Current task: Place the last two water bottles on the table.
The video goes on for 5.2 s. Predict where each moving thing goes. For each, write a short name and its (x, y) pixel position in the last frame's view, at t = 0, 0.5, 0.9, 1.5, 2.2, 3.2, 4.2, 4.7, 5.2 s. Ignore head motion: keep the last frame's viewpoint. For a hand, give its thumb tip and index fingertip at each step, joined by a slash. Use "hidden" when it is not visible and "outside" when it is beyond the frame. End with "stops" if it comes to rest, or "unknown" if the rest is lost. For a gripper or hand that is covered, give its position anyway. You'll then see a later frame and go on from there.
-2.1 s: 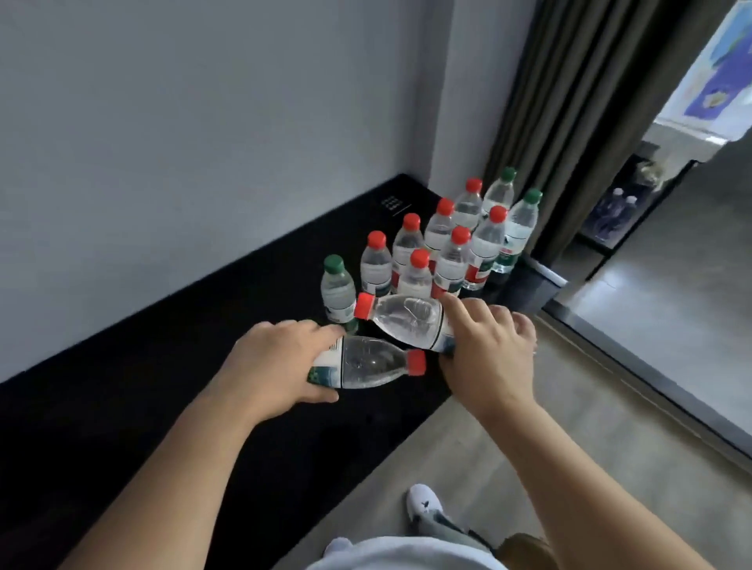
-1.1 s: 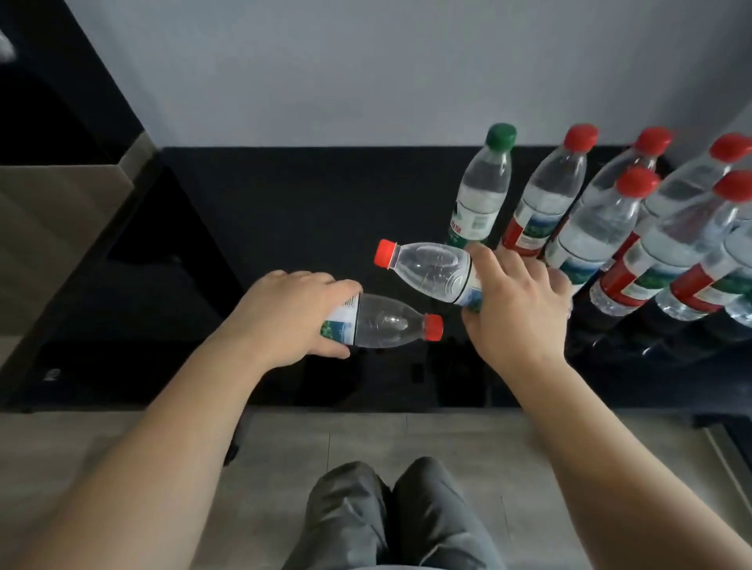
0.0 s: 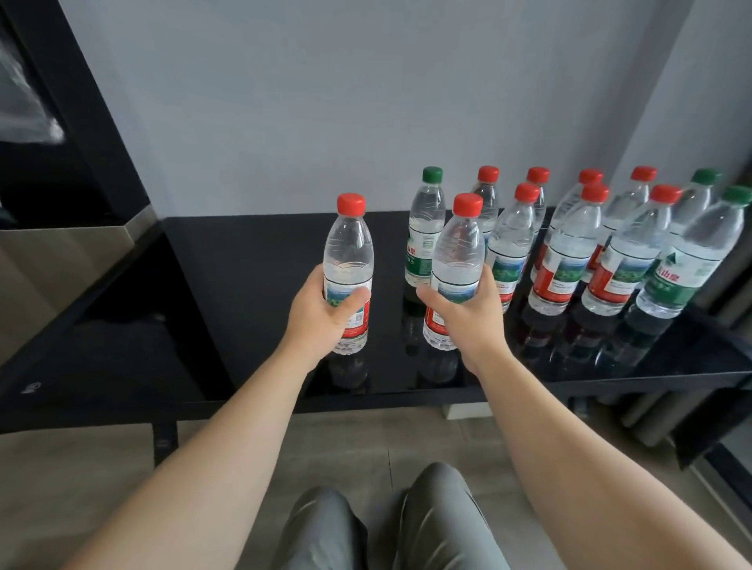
red-capped water bottle: (348, 280) (354, 287) (358, 282) (364, 258) (366, 253) (355, 263) (350, 260) (332, 257) (263, 250)
red-capped water bottle: (455, 277) (453, 285) (445, 283) (437, 259) (433, 257) (419, 262) (405, 259) (367, 255) (298, 246)
left hand: (368, 289)/(352, 269) (374, 301)/(352, 276) (384, 293)/(350, 207) (371, 265)/(369, 191) (369, 252)/(370, 192) (358, 264)/(363, 223) (349, 268)/(358, 209) (333, 261)/(338, 207) (257, 254)/(266, 203)
right hand: (419, 290)/(455, 259) (420, 303)/(452, 268) (423, 293)/(459, 214) (433, 270)/(437, 198) (432, 256)/(428, 205) (429, 260)/(410, 211) (406, 265)/(398, 205) (369, 260)/(358, 204) (300, 248)/(285, 197)

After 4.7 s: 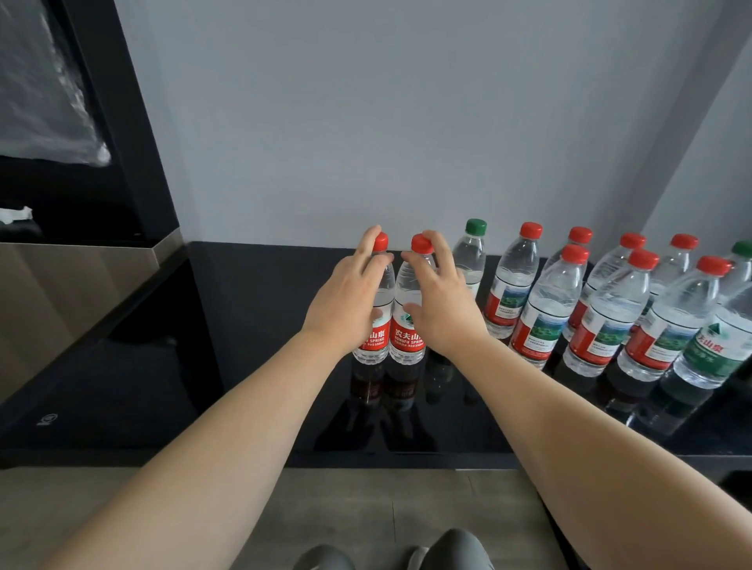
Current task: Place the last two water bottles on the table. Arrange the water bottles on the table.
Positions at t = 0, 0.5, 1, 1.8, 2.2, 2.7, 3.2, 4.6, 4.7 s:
red-capped water bottle: (376, 303) (305, 290) (243, 272) (220, 236) (220, 222) (219, 211) stops
red-capped water bottle: (411, 303) (342, 288) (281, 272) (249, 238) (246, 222) (244, 212) stops
left hand: (376, 307)/(386, 253) (297, 293)/(313, 243) (234, 275)/(247, 230) (217, 243)/(220, 201) (213, 228)/(220, 192) (214, 217)/(219, 182) (211, 211)/(217, 182) (268, 230)/(244, 177) (287, 237)/(262, 184)
right hand: (412, 308)/(406, 253) (341, 290)/(332, 238) (285, 272)/(261, 224) (256, 240)/(237, 196) (255, 222)/(235, 184) (250, 211)/(232, 177) (247, 208)/(228, 174) (314, 215)/(329, 169) (333, 229)/(348, 182)

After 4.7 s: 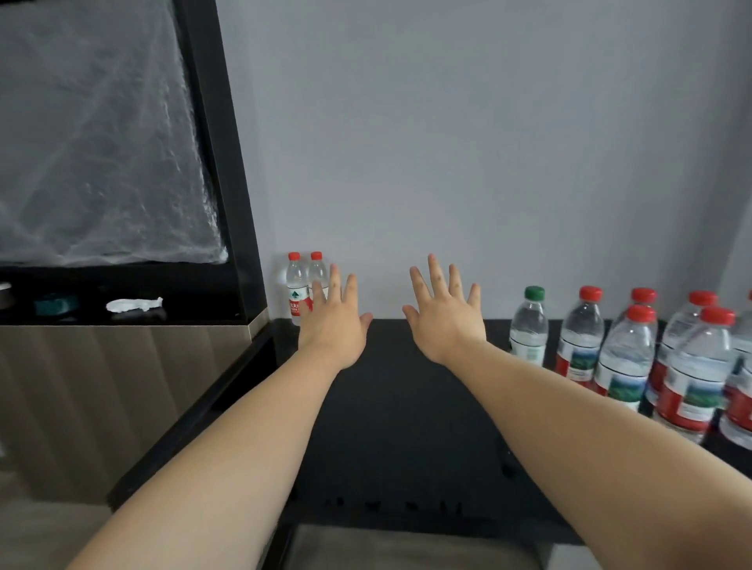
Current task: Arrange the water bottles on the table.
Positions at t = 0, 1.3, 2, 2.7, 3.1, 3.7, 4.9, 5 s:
red-capped water bottle: (623, 367) (623, 367) (626, 377) (551, 386) (484, 383) (398, 368) (381, 364) (380, 365)
red-capped water bottle: (694, 378) (694, 378) (688, 380) (630, 391) (566, 385) (471, 366) (429, 363) (428, 363)
left hand: (369, 311)/(350, 270) (653, 373)/(666, 309) (638, 375)/(653, 327) (569, 389)/(576, 337) (501, 382)/(502, 339) (412, 365)/(409, 325) (370, 374)/(388, 323) (369, 375)/(386, 325)
right hand: (408, 303)/(417, 264) (685, 350)/(702, 305) (685, 369)/(686, 326) (628, 380)/(628, 337) (562, 376)/(562, 335) (456, 357)/(465, 324) (442, 369)/(414, 309) (445, 368)/(416, 309)

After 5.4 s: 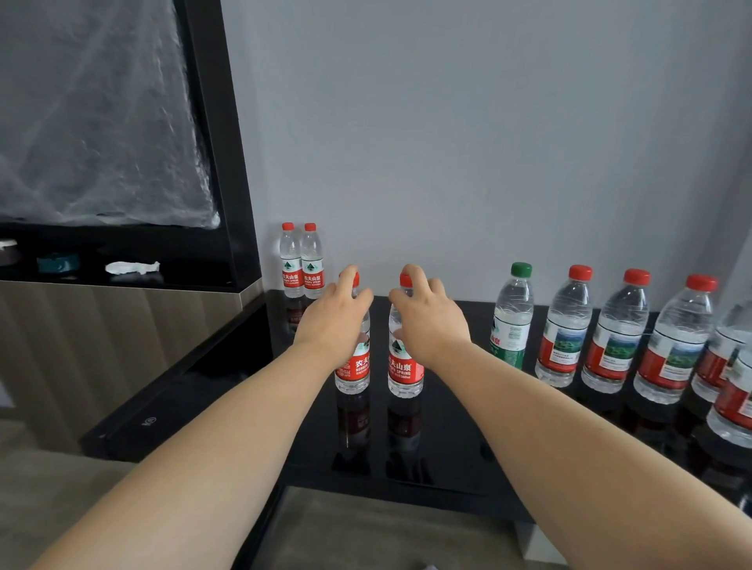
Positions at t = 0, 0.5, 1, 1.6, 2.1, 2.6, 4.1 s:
red-capped water bottle: (353, 336) (355, 336) (355, 336) (354, 334) (352, 321) (346, 306) (335, 270)
red-capped water bottle: (405, 338) (404, 337) (400, 336) (395, 334) (382, 322) (372, 306) (354, 270)
left hand: (358, 332)/(361, 294) (345, 334)/(361, 291) (345, 336)/(359, 298) (347, 331)/(361, 290) (343, 321)/(356, 284) (338, 305)/(351, 274) (330, 272)/(339, 246)
right hand: (401, 330)/(396, 296) (411, 335)/(397, 290) (404, 334)/(388, 282) (400, 339)/(385, 284) (390, 325)/(374, 273) (378, 309)/(365, 263) (358, 269)/(349, 238)

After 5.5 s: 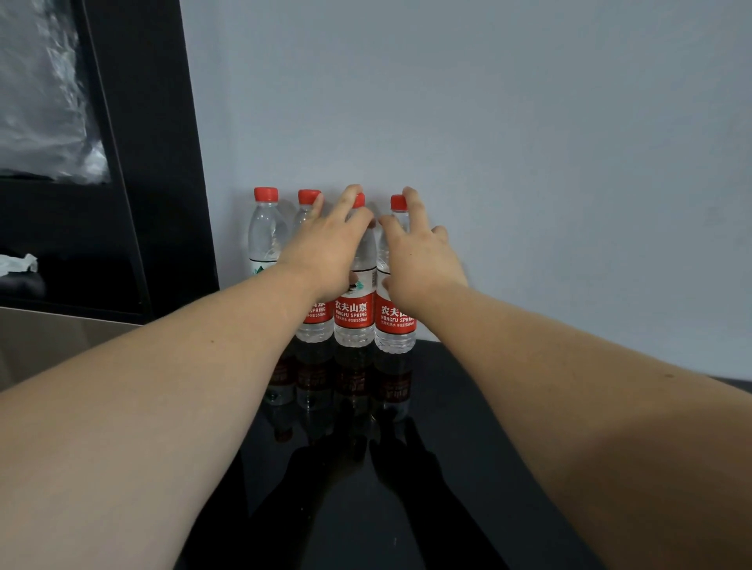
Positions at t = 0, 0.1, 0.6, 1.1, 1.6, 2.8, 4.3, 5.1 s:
left hand: (344, 277)/(363, 213) (344, 278)/(361, 205) (356, 268)/(355, 166) (545, 397)/(511, 135) unknown
right hand: (399, 274)/(384, 207) (398, 275)/(386, 208) (438, 227)/(449, 158) outside unknown

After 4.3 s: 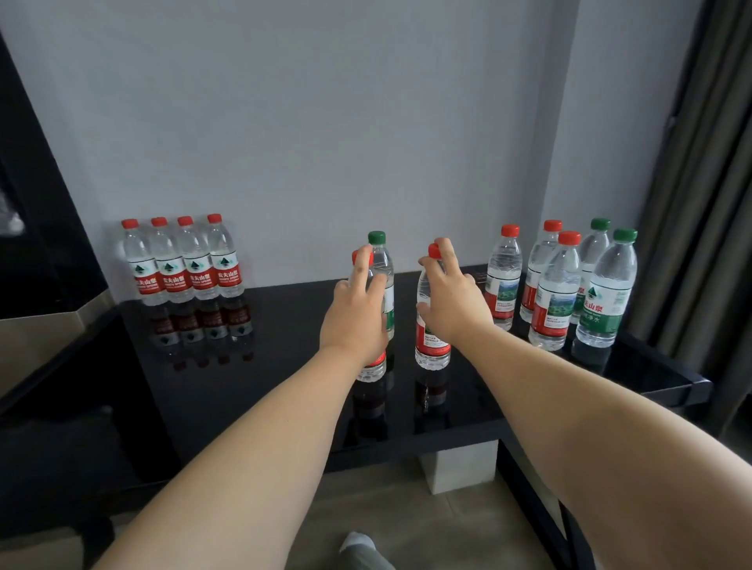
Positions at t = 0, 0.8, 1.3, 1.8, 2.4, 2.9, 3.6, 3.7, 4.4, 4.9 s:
red-capped water bottle: (369, 321) (280, 319) (265, 316) (263, 316) (253, 317) (254, 320) (250, 321) stops
red-capped water bottle: (432, 311) (348, 316) (331, 310) (329, 309) (322, 309) (317, 312) (305, 311) (305, 311) stops
left hand: (382, 320)/(382, 281) (290, 316)/(289, 278) (276, 312)/(275, 278) (273, 321)/(268, 280) (252, 327)/(254, 272) (261, 312)/(251, 277) (241, 319)/(255, 271) (245, 321)/(253, 280) (243, 315)/(256, 271) (242, 316)/(252, 268)
right hand: (423, 302)/(424, 261) (334, 308)/(333, 265) (318, 303)/(318, 262) (315, 305)/(314, 262) (327, 310)/(303, 267) (318, 307)/(304, 273) (313, 310)/(289, 274) (307, 309)/(289, 275) (302, 305)/(282, 269) (304, 309)/(284, 268)

